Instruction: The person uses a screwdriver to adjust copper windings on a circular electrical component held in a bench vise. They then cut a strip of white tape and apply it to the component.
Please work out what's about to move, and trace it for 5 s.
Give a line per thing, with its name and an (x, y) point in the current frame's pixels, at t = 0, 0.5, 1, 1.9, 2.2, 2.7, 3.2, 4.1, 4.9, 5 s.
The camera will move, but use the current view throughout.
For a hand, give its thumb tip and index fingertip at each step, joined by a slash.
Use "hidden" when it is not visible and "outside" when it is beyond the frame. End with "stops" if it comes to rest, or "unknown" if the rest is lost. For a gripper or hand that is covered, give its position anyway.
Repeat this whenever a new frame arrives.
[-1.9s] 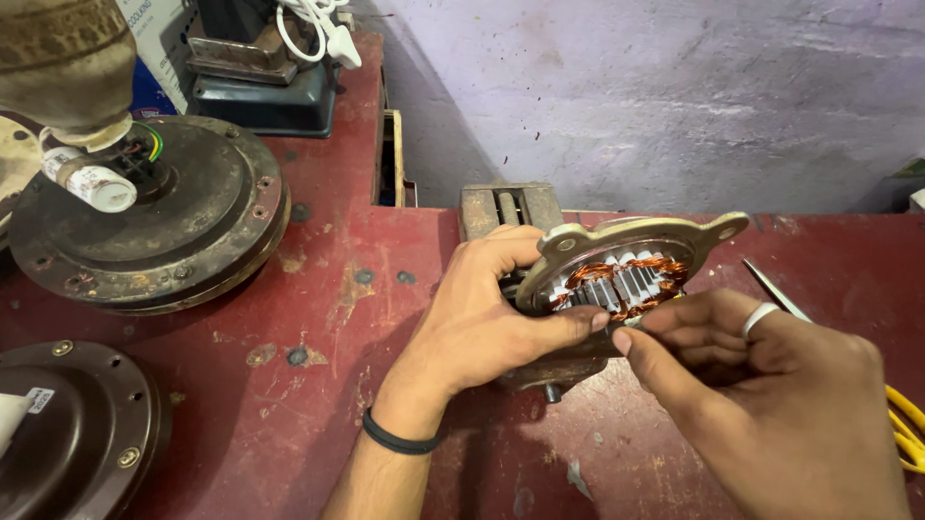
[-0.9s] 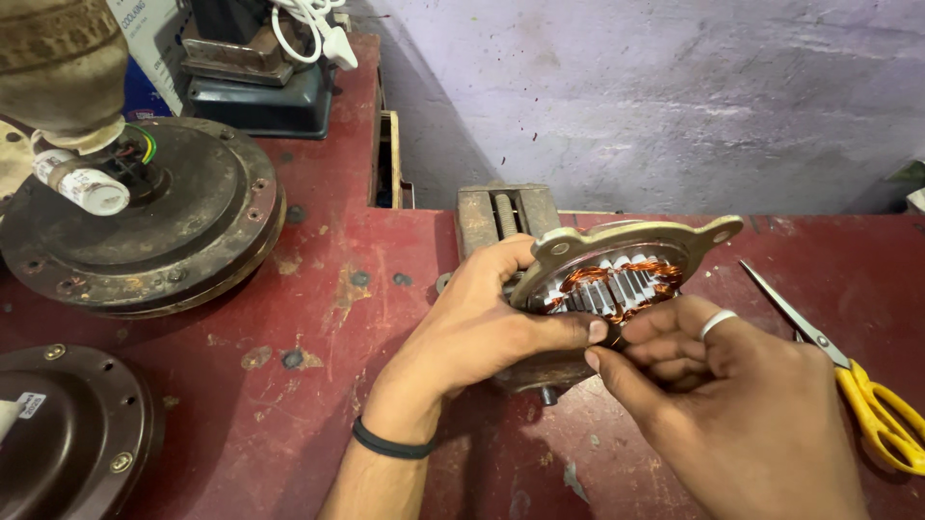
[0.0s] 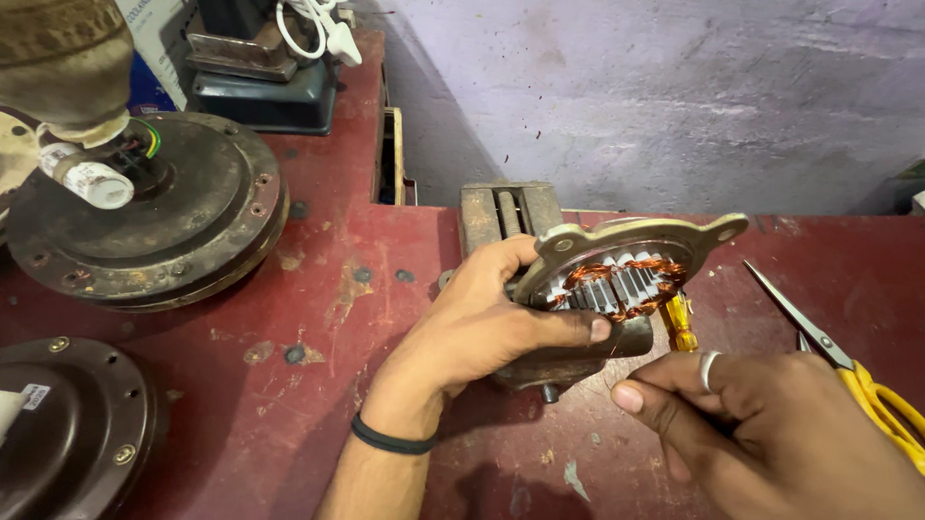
left hand: (604, 337)/(590, 286) (600, 333)/(584, 282) (605, 331)/(592, 285) (617, 343)/(588, 273) (603, 335)/(579, 278) (595, 328)/(584, 278) (588, 335)/(587, 246) (577, 326)/(583, 274) (601, 350)/(582, 294) (612, 348)/(585, 295)
right hand: (632, 406)/(639, 416) (661, 430)/(668, 440) (675, 438)/(689, 448) (621, 442)/(611, 427) (661, 318)/(667, 290) (643, 306)/(662, 277) (660, 299)/(675, 290) (637, 305)/(652, 280) (624, 339)/(632, 305) (630, 343)/(633, 307)

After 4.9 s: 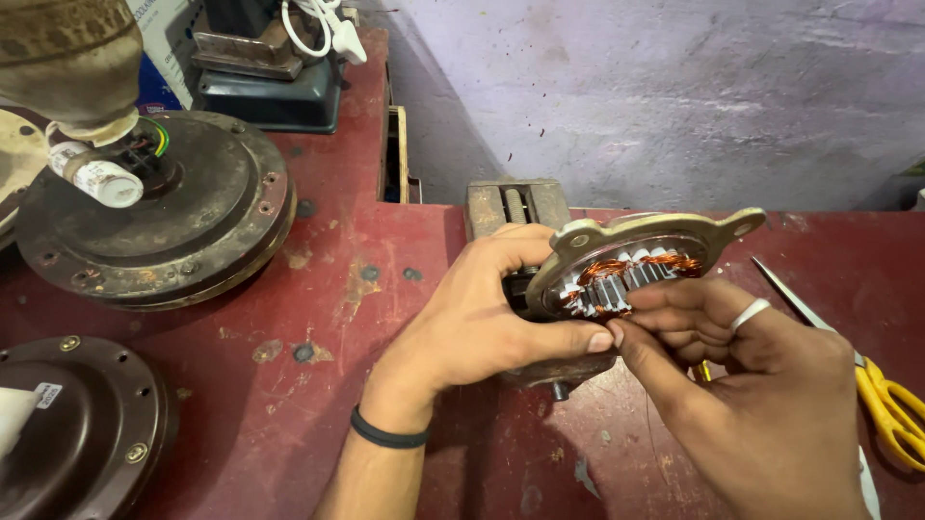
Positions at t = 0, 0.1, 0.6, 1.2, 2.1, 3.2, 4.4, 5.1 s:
yellow-handled screwdriver: (702, 371) (702, 371) (702, 371) (702, 371) (702, 371) (702, 371) (785, 437) (762, 440)
left hand: (608, 346)/(588, 289) (619, 343)/(591, 291) (597, 329)/(595, 271) (584, 341)/(588, 285) (523, 318)/(569, 290) (604, 325)/(589, 294) (596, 332)/(587, 304) (593, 332)/(585, 299)
right hand: (630, 334)/(638, 300) (636, 338)/(639, 302) (682, 339)/(681, 312) (650, 333)/(673, 228) (610, 324)/(621, 251) (688, 313)/(681, 261) (716, 388)/(685, 389) (698, 385)/(694, 381)

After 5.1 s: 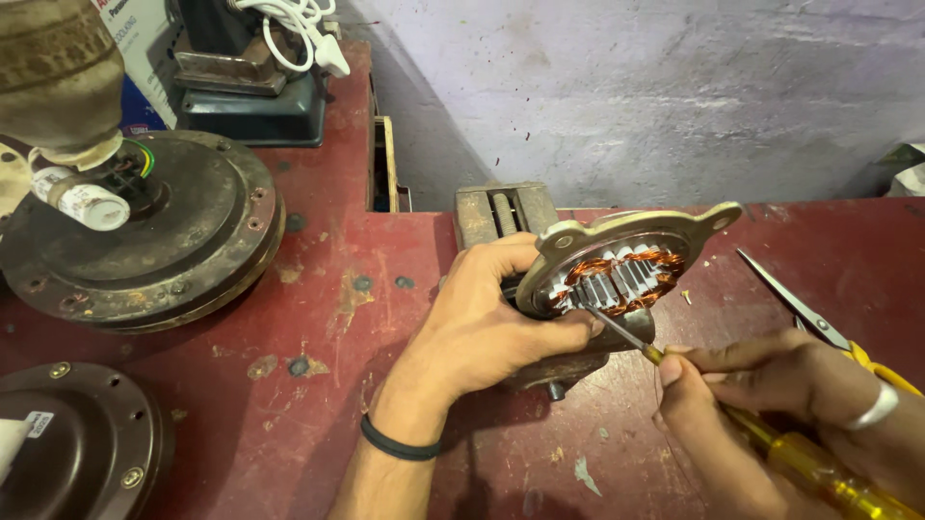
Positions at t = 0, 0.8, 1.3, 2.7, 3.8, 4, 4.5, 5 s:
yellow-handled screwdriver: (754, 429) (783, 434) (787, 431) (706, 434) (651, 114) (621, 115) (618, 114) (647, 112)
left hand: (585, 330)/(577, 299) (591, 324)/(572, 291) (589, 324)/(572, 286) (597, 327)/(587, 276) (598, 317)/(587, 267) (598, 318)/(578, 276) (595, 318)/(584, 269) (595, 319)/(587, 265)
right hand: (692, 377)/(688, 374) (711, 388)/(712, 359) (714, 380)/(721, 372) (695, 386)/(701, 385) (649, 127)/(630, 134) (619, 146)/(601, 149) (612, 146)/(596, 147) (639, 150)/(626, 150)

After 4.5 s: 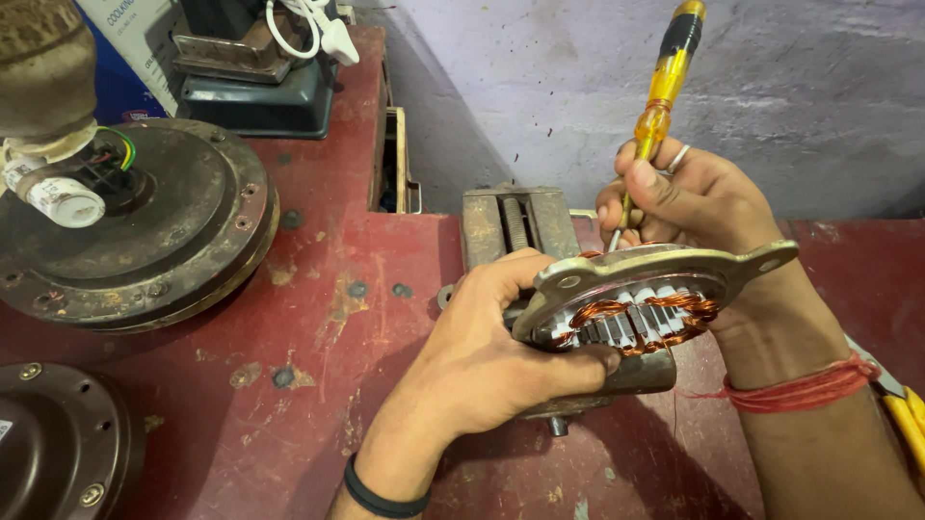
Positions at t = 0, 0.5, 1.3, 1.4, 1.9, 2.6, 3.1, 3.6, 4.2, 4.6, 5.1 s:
yellow-handled screwdriver: (652, 130) (691, 131) (698, 131) (695, 130) (656, 132) (659, 129) (784, 111) (918, 91) (719, 402) (704, 386) (695, 404)
left hand: (605, 370)/(598, 307) (605, 372)/(601, 304) (605, 374)/(603, 304) (606, 374)/(603, 301) (602, 373)/(587, 317) (625, 380)/(605, 311) (618, 374)/(591, 291) (629, 381)/(624, 294) (640, 419)/(608, 261) (481, 378)/(442, 221) (470, 391)/(405, 308)
right hand: (641, 165)/(622, 163) (673, 173)/(658, 172) (675, 174)/(665, 180) (672, 173)/(655, 176) (639, 185)/(626, 175) (636, 189)/(626, 182) (788, 108)/(773, 136) outside (712, 443)/(706, 431) (726, 439)/(738, 426) (733, 472)/(748, 458)

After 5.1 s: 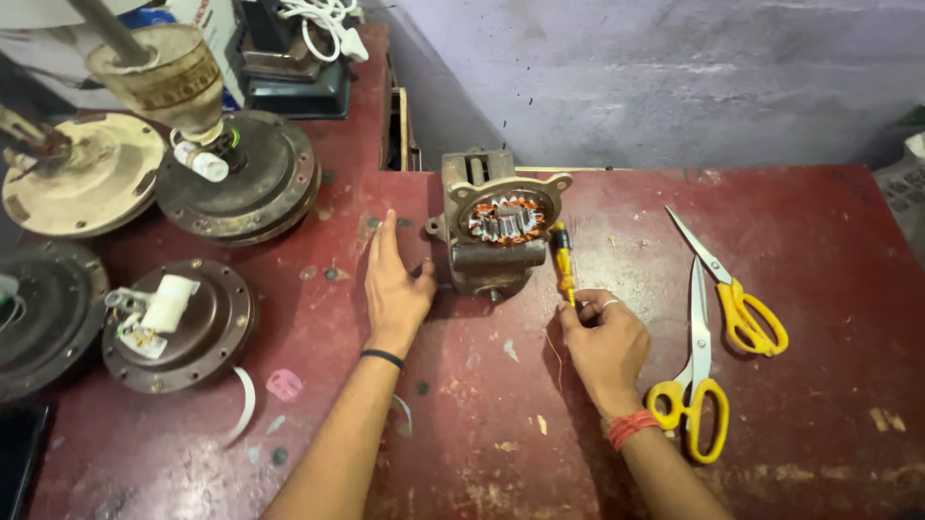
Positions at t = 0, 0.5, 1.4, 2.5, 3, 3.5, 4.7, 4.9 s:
yellow-handled screwdriver: (567, 282) (531, 306) stops
large yellow-handled scissors: (699, 354) (699, 354) (800, 439) (792, 412) (794, 430) (825, 370) (476, 410) (469, 413)
white tape strip: (247, 404) (247, 404) (247, 404) (286, 369) (405, 288) (380, 292) (366, 301) (384, 320)
left hand: (426, 265)/(388, 214) (402, 290)/(384, 255) (374, 298)/(370, 281) (289, 383)/(285, 371) (409, 302)/(418, 272) (379, 296)/(377, 284) (364, 328)/(388, 321) (357, 346)/(381, 329)
right hand: (567, 305)/(579, 299) (551, 336)/(549, 335) (819, 432)/(814, 431) (750, 403)/(795, 378) (751, 476)/(803, 461) (803, 484)/(796, 390) (458, 515)/(473, 413) outside/(475, 421)

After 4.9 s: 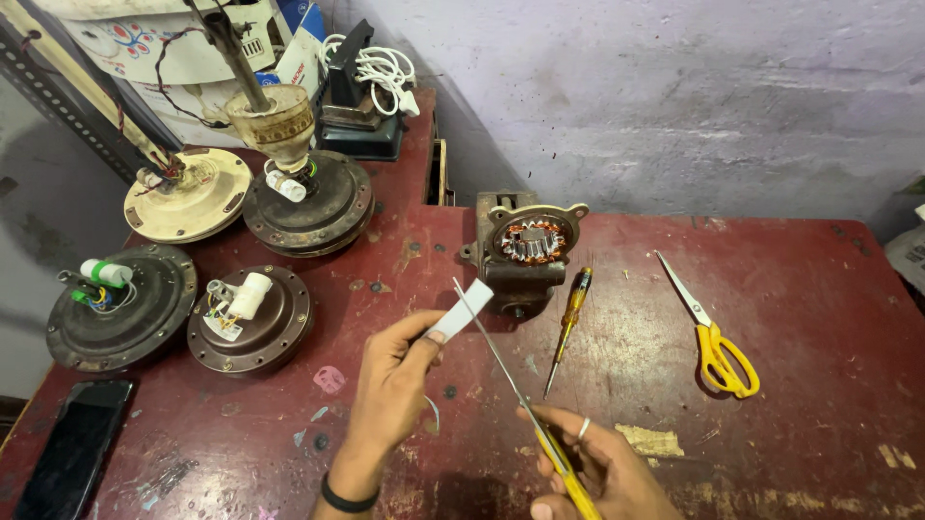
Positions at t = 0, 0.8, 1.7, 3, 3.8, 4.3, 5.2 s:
large yellow-handled scissors: (523, 403) (522, 409) (518, 418) (523, 433) (678, 384) (666, 375) (676, 378)
white tape strip: (457, 315) (452, 346) (459, 354) (452, 369) (390, 386) stops
small piece of white tape: hidden hidden hidden (477, 314) (477, 314) (479, 322) (503, 338)
left hand: (437, 333)/(454, 323) (464, 349)/(455, 370) (474, 352)/(471, 376) (460, 368)/(464, 375) (464, 324)/(468, 317) (473, 329)/(471, 309) (507, 349)/(504, 336)
right hand: (531, 511)/(528, 412) (528, 511)/(529, 421) (520, 519)/(518, 435) outside/(528, 465) (672, 442)/(686, 388) (647, 421)/(670, 424) (574, 410)/(583, 363)

